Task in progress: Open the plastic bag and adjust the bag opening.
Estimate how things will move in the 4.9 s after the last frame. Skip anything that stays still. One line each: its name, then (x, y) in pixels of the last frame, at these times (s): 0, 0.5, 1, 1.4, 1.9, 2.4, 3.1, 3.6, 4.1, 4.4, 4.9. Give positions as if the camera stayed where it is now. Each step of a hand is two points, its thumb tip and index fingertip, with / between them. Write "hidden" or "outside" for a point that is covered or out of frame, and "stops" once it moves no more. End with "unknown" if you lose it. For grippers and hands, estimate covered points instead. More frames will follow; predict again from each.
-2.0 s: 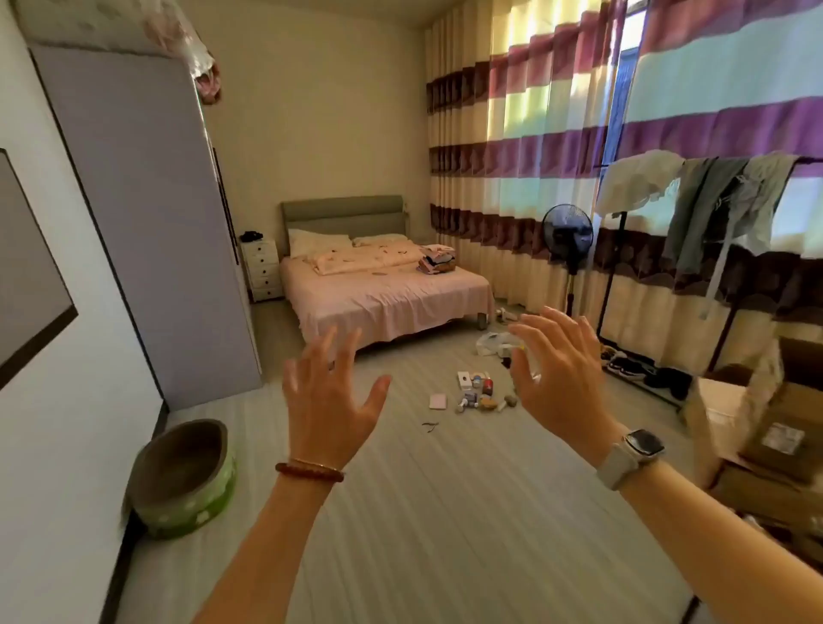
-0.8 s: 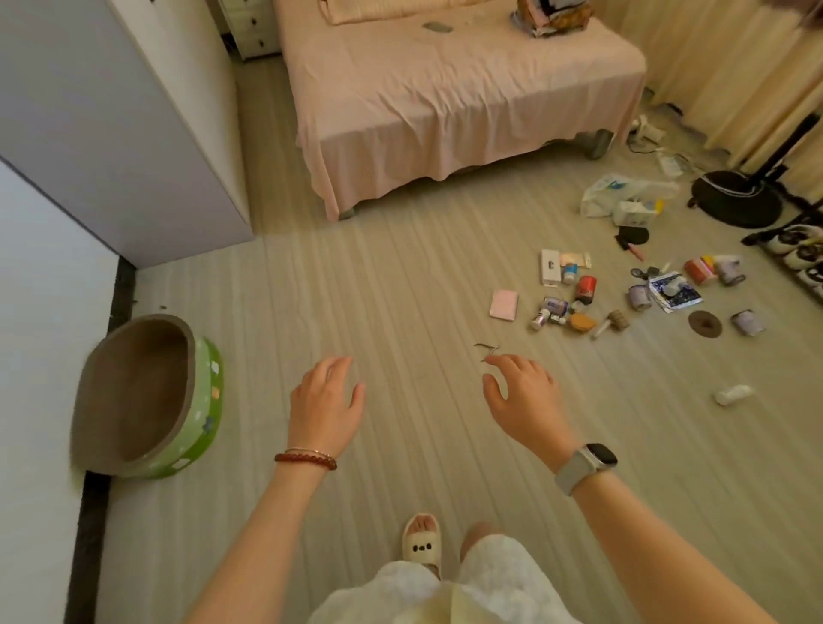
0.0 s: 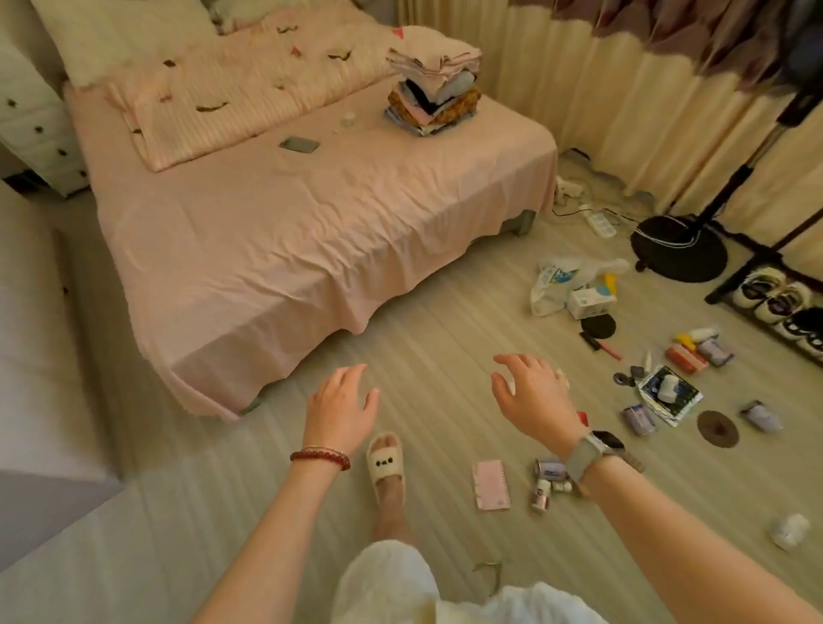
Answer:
white plastic bag with blue logo: (561, 283) (561, 283) (561, 283) (561, 283) (561, 283) (578, 262) (591, 249) (586, 245) (582, 254) (579, 255) (573, 265)
left hand: (375, 383)/(365, 359) (437, 198)/(436, 192) (549, 141)/(549, 141) (591, 174)/(595, 177) (585, 262)/(605, 261) (603, 237)/(607, 232) (563, 243)/(566, 240) (580, 232)/(574, 238) (554, 237)/(566, 230) (554, 234)/(563, 228) (559, 242)/(567, 240)
right hand: (494, 370)/(494, 352) (509, 221)/(515, 222) (594, 171)/(600, 178) (616, 207)/(621, 214) (585, 270)/(595, 274) (595, 254)/(593, 261) (574, 264)/(575, 257) (580, 248)/(580, 252) (577, 263)/(579, 257) (594, 271)/(594, 275) (567, 265)/(579, 255)

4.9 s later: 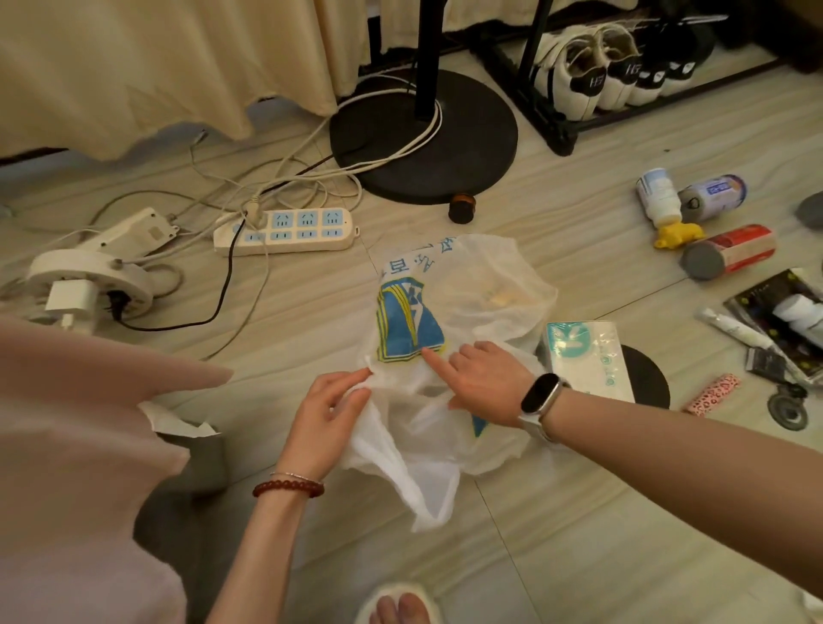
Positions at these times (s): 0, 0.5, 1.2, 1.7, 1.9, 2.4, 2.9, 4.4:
white plastic bag with blue logo: (437, 367) (453, 346) (447, 402) (451, 405) (435, 404) (451, 436) (426, 366) (428, 421)
left hand: (363, 388)/(372, 364) (352, 367)/(366, 363) (349, 373)/(360, 394) (380, 402)/(373, 377) (359, 413)/(357, 366) (388, 387)/(399, 374) (368, 365)/(353, 332) (432, 410)/(405, 372)
right hand: (447, 392)/(424, 339) (479, 368)/(473, 355) (490, 307)/(480, 316) (497, 316)/(492, 334) (484, 315)/(474, 325) (463, 330)/(458, 341) (469, 346)/(457, 306) (450, 375)/(429, 354)

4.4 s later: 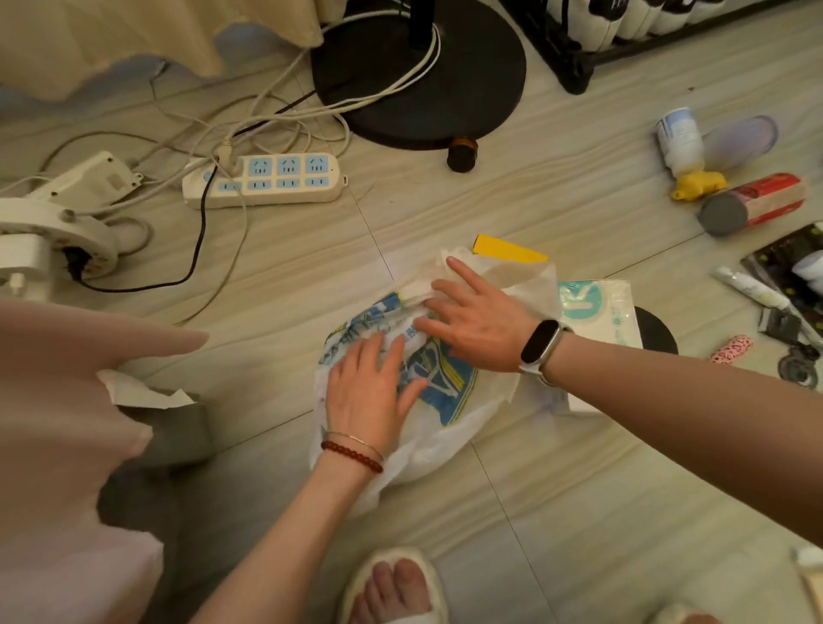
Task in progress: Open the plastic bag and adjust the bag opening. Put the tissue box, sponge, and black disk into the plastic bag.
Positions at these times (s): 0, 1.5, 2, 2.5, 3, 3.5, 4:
white plastic bag with blue logo: (424, 386) (465, 351) (482, 352) (510, 426) (472, 377) (468, 413) (497, 392)
white and teal tissue pack: (601, 332) (601, 332) (622, 334) (648, 265) (546, 310) (504, 331) (518, 339)
left hand: (428, 376)/(400, 336) (406, 303)/(356, 294) (462, 218)/(419, 171) (416, 269)/(412, 295) (372, 319)/(371, 331) (422, 309)/(399, 272) (410, 291)/(410, 309)
right hand: (448, 338)/(425, 316) (551, 347)/(587, 281) (562, 341)/(595, 288) (616, 263)/(658, 203) (515, 341)/(530, 278) (485, 371)/(481, 301) (534, 390)/(508, 325)

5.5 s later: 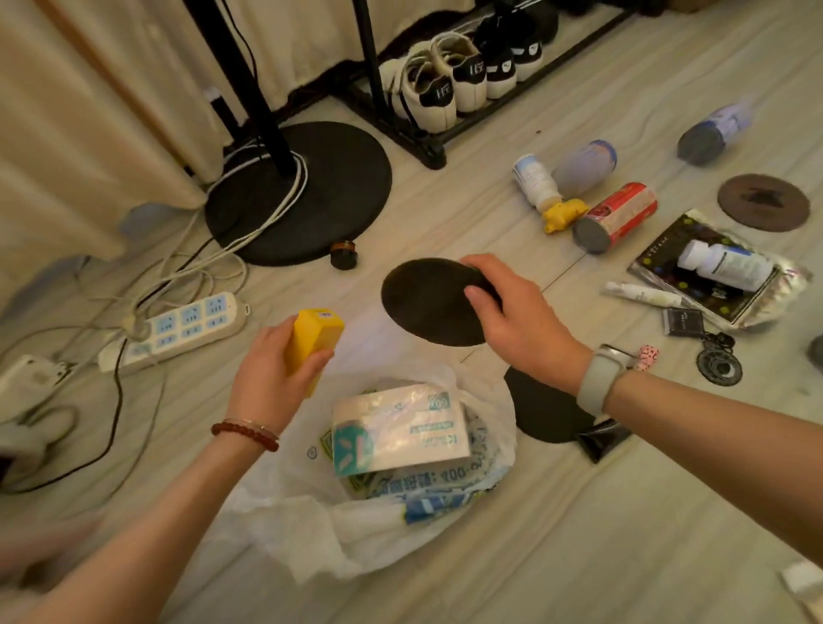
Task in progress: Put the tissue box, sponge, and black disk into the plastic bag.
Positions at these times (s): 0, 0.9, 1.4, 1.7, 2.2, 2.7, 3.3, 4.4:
white plastic bag with blue logo: (366, 489) (356, 486) (370, 473) (402, 498) stops
small yellow box: (314, 342) (413, 491) (408, 487) (405, 467) stops
black round disk: (440, 301) (368, 386) stops
black round disk: (548, 405) (548, 405) (548, 405) (548, 405) (548, 405) (571, 403) (344, 426) (353, 307)
small black tube: (603, 439) (603, 439) (603, 439) (603, 439) (603, 439) (653, 417) (442, 393) (492, 460)
left hand: (327, 345)/(299, 309) (410, 505)/(402, 475) (411, 560)/(410, 500) (391, 491)/(388, 492) (587, 351)/(579, 310) (576, 370)/(568, 351) (341, 379)/(335, 370) (339, 296)/(341, 281)
right hand: (462, 283)/(446, 266) (464, 357)/(466, 346) (499, 502)/(483, 482) (509, 449)/(487, 447) (640, 481)/(612, 436) (633, 443)/(626, 408) (443, 397)/(435, 346) (411, 349)/(409, 356)

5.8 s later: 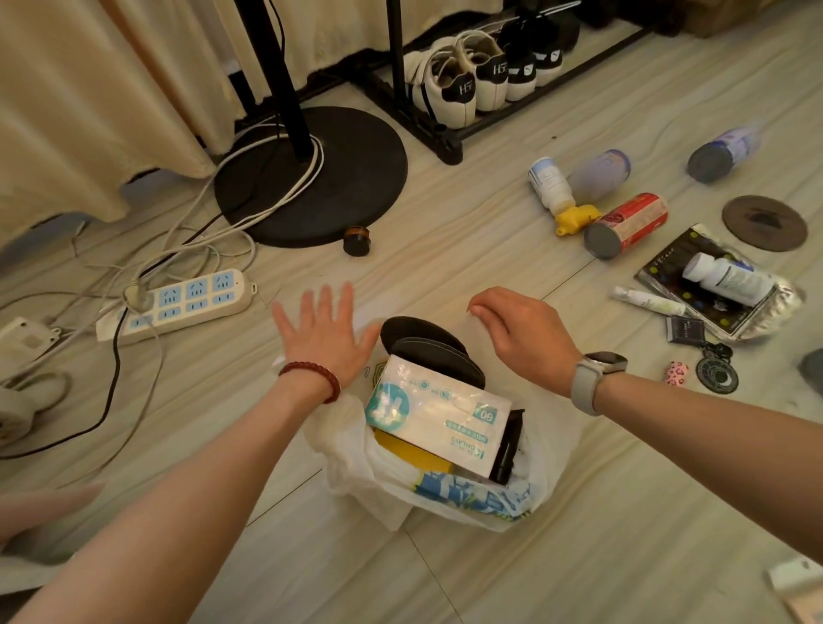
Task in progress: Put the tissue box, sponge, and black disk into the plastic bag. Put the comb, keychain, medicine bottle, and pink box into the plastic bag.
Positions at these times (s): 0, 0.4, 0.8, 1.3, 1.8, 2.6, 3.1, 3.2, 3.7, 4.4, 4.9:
white plastic bag with blue logo: (431, 463) (429, 420) (437, 406) (425, 396) stops
pink leopard-print tube: (675, 373) (675, 373) (675, 373) (675, 373) (681, 376) (510, 255) (397, 335) (398, 349) hidden hidden hidden
black keychain with round pendant: (709, 355) (709, 355) (709, 355) (709, 355) (701, 350) (623, 253) (477, 347) (477, 353) (517, 366) (517, 366) hidden
flat peach-pink package: (801, 592) (801, 592) (801, 592) (801, 592) (801, 592) (801, 592) (801, 592) (801, 592) (801, 592) (801, 592) outside
left hand: (376, 320)/(346, 286) (327, 276)/(330, 304) (359, 290)/(347, 272) (666, 249)/(648, 229) (671, 392)/(658, 371) (501, 270)/(505, 242) (388, 344)/(384, 332) (386, 355)/(386, 350) (474, 343)/(471, 323) outside outside
right hand: (473, 298)/(466, 299) (516, 250)/(511, 251) (526, 277)/(518, 269) (749, 291)/(742, 271) (693, 368)/(711, 341) (628, 222)/(635, 220) (480, 326)/(479, 321) (490, 346)/(485, 337) (547, 362)/(523, 339) outside outside

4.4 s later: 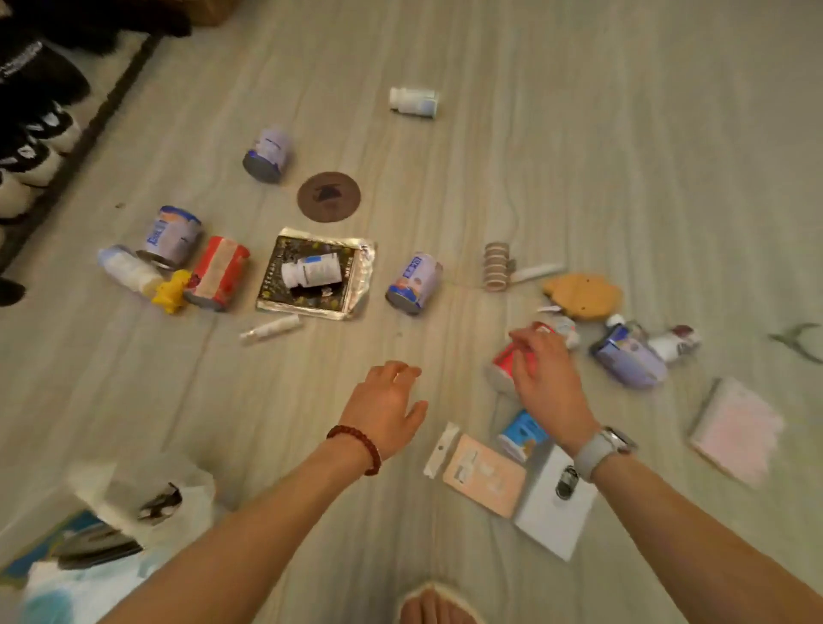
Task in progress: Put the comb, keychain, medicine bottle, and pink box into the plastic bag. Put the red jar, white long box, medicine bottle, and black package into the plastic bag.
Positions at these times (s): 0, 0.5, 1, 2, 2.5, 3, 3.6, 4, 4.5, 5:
white plastic bag with blue logo: (103, 540) (103, 540) (103, 540) (103, 540) (95, 602) (105, 594) (83, 527) (117, 476) stops
flat peach-pink package: (480, 472) (478, 471) (371, 396) outside (100, 524) (80, 529) (80, 529) hidden hidden hidden
blue-label medicine bottle: (522, 435) (529, 418) (438, 413) (59, 553) (76, 553) (93, 554) hidden hidden hidden hidden
red can: (514, 362) (514, 362) (514, 362) (514, 362) (514, 362) (514, 362) (514, 362) (514, 362) (514, 362) (520, 337)
left hand: (425, 399)/(418, 363) (455, 521)/(467, 447) (365, 427)/(351, 369) (3, 623)/outside (113, 551)/(81, 501) (3, 554)/outside outside outside (421, 346)/(411, 311) (517, 361)/(495, 316)
right hand: (514, 351)/(507, 343) (504, 420)/(554, 398) (425, 427)/(451, 385) (95, 545)/(109, 516) (76, 428)/(95, 423) (72, 445)/(88, 432) (14, 332)/(41, 319) (93, 380)/(102, 331) (493, 329)/(485, 307) (540, 435)/(575, 409)

